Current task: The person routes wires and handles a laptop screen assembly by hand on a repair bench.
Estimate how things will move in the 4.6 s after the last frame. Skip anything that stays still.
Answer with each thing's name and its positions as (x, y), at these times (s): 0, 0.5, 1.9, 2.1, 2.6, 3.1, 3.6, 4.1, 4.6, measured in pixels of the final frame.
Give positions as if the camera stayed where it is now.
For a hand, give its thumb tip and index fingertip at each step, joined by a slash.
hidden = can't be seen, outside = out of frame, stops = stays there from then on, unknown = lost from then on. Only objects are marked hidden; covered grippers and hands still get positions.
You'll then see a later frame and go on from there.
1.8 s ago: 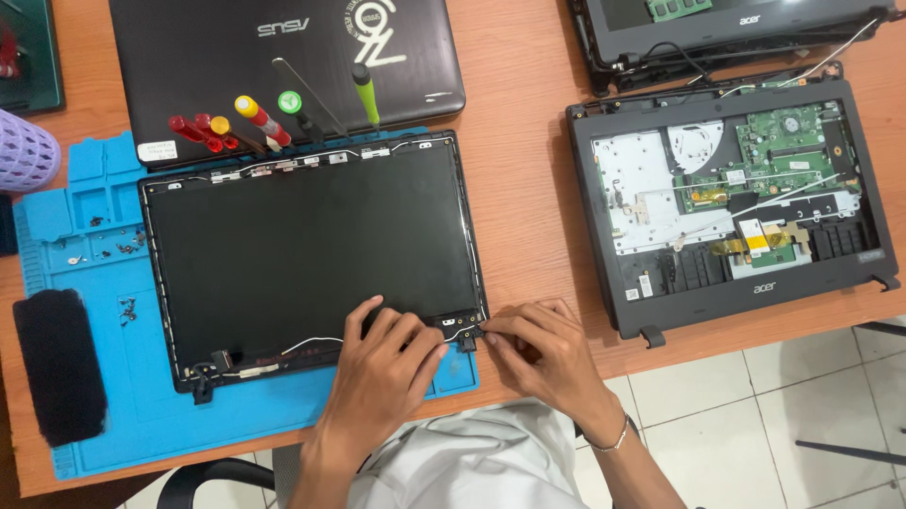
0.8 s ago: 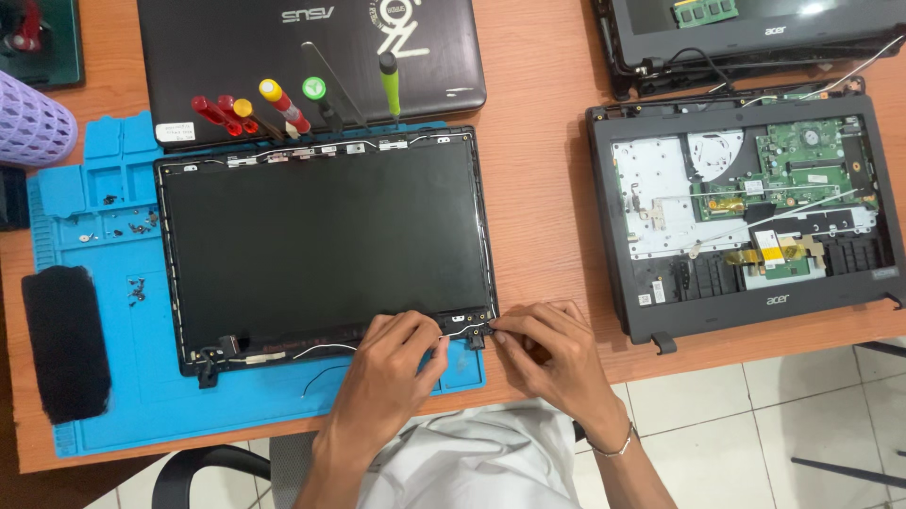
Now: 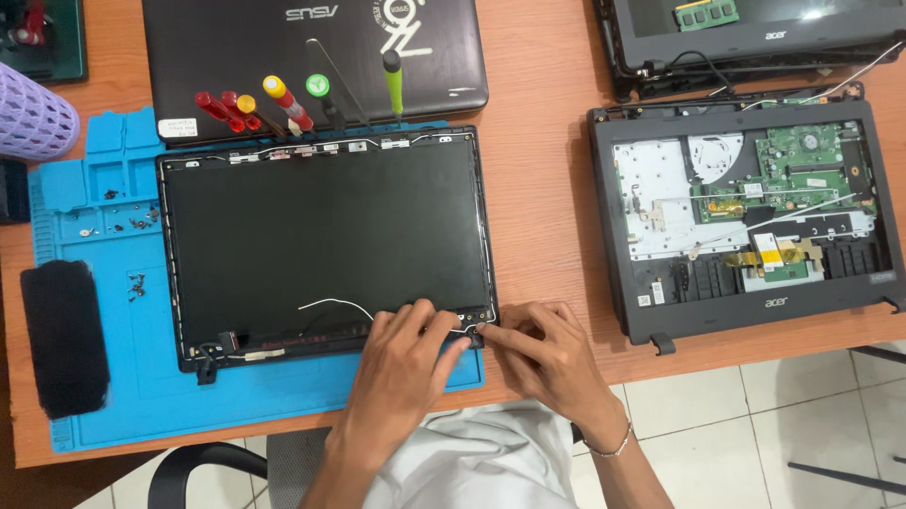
white and black antenna wires: (347, 303) (342, 293) (349, 288) (346, 284) (352, 273) (349, 295) (348, 296) (350, 321) (348, 354)
left hand: (465, 343)/(452, 326) (458, 337)/(451, 335) (439, 344)/(460, 327) (434, 351)/(457, 328) (432, 351)/(456, 330) (449, 337)/(462, 327) (443, 343)/(457, 332) (466, 334)/(467, 332) (459, 356)/(463, 347)

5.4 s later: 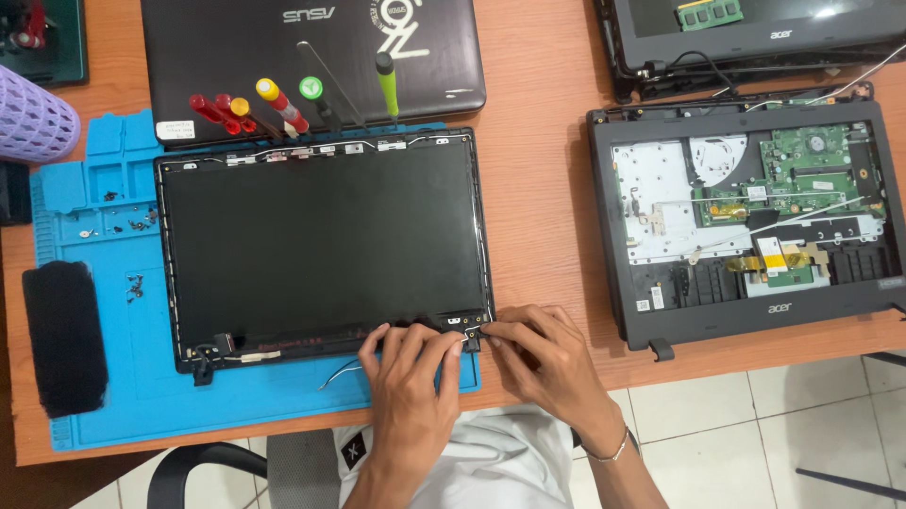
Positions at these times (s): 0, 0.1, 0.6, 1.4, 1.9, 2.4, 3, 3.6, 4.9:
white and black antenna wires: (348, 368) (348, 367) (342, 329) (336, 373) (469, 338) (470, 336) (350, 294) (349, 318) (470, 330)
left hand: (458, 348)/(458, 340) (457, 345)/(458, 338) (450, 354)/(463, 336) (434, 358)/(450, 328) (443, 357)/(456, 338) (453, 350)/(459, 338) (433, 353)/(462, 332) (461, 349)/(458, 343) (449, 347)/(452, 342)

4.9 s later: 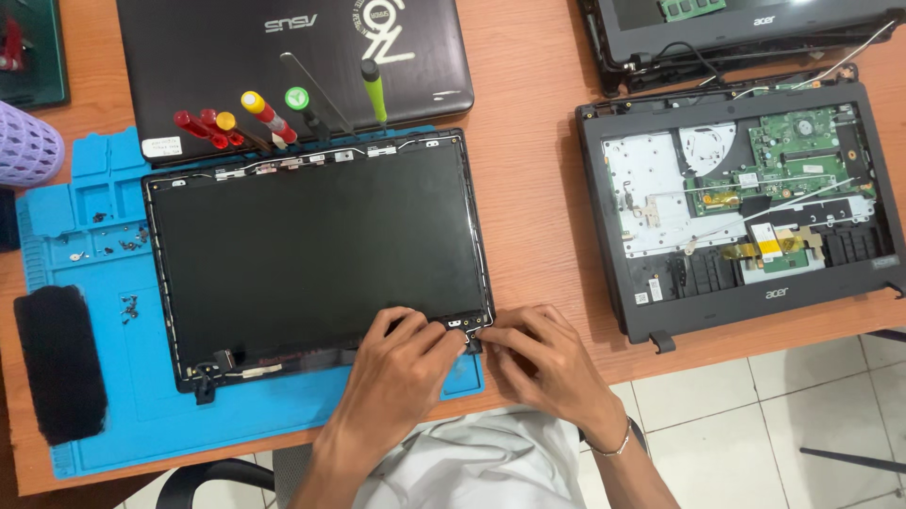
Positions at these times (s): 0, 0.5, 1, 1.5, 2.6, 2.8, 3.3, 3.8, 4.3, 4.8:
white and black antenna wires: (471, 334) (332, 385) (337, 389) (334, 389) (348, 342) (352, 347) (353, 360) (343, 369) (344, 392) (460, 358)
left hand: (451, 352)/(453, 346) (453, 345)/(457, 335) (458, 352)/(462, 343) (441, 356)/(461, 335) (443, 376)/(456, 353) (444, 378)/(456, 358) (444, 388)/(459, 359) (442, 377)/(447, 356) (458, 372)/(450, 359) (453, 372)/(438, 380)

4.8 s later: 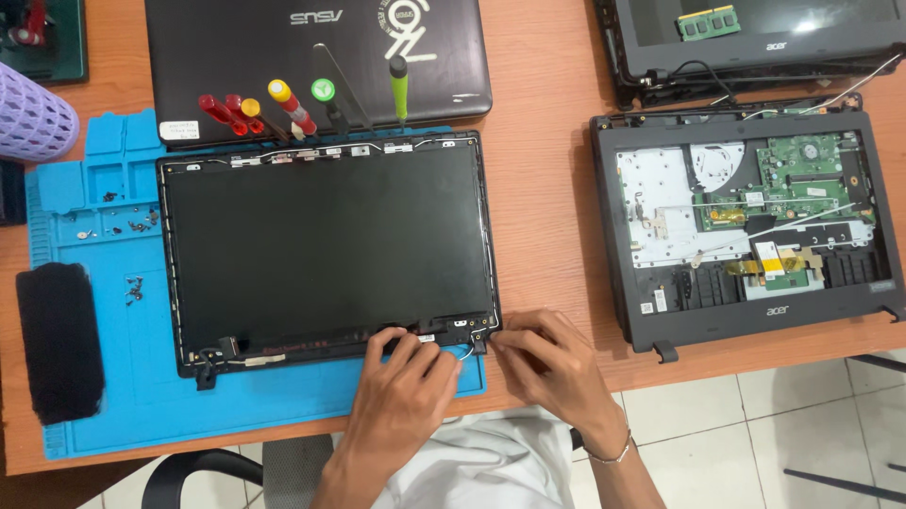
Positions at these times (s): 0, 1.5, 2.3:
white and black antenna wires: (464, 355) (409, 373) (396, 389)
left hand: (457, 368)/(442, 375) (371, 388)/(366, 383) (292, 368)/(288, 365)
right hand: (500, 347)/(499, 335) (499, 347)/(490, 332) (514, 314)/(510, 304)

